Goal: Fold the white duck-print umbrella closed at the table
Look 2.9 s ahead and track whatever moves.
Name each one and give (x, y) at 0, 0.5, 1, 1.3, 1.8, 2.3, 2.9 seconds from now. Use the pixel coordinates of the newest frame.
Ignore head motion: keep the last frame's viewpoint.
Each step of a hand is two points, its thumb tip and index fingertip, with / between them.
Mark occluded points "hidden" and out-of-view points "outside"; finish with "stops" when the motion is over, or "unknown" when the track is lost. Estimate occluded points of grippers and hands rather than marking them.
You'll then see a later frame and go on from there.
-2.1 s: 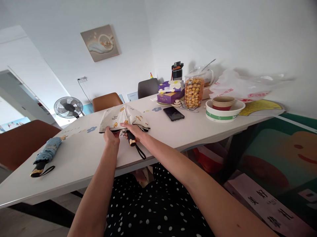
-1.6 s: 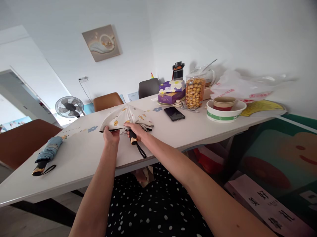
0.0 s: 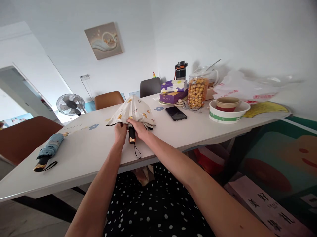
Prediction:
white duck-print folding umbrella: (132, 115) (137, 113) (133, 110) (130, 110) (129, 109) (135, 107) (133, 110)
left hand: (127, 124)/(128, 125) (134, 124)/(133, 125) (129, 122)/(130, 125) (126, 121)/(129, 123) (125, 122)/(128, 125) (132, 122)/(133, 126) (121, 125)/(118, 123)
right hand: (127, 120)/(127, 121) (129, 118)/(130, 122) (131, 115)/(132, 124) (134, 113)/(134, 119) (126, 116)/(129, 125) (127, 120)/(132, 124) (129, 121)/(129, 120)

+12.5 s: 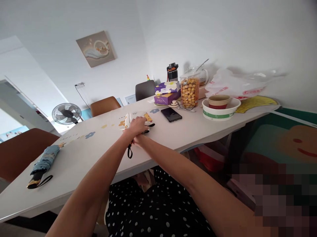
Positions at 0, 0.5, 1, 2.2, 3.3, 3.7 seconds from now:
white duck-print folding umbrella: (135, 122) (134, 123) (132, 120) (128, 118) (114, 130) (113, 130)
left hand: (147, 127)/(147, 122) (146, 124)/(145, 122) (118, 116)/(117, 115) (111, 133)/(110, 132) (105, 125)/(109, 122) (103, 126)/(108, 122)

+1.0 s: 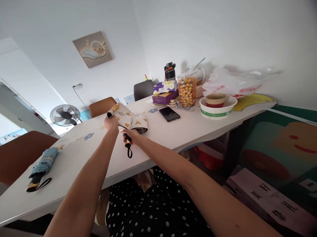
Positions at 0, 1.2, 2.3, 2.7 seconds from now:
white duck-print folding umbrella: (130, 121) (125, 119) (111, 132) (110, 131)
left hand: (116, 117)/(114, 117) (109, 135)/(108, 134) (102, 127)/(107, 123) (100, 128)/(106, 123)

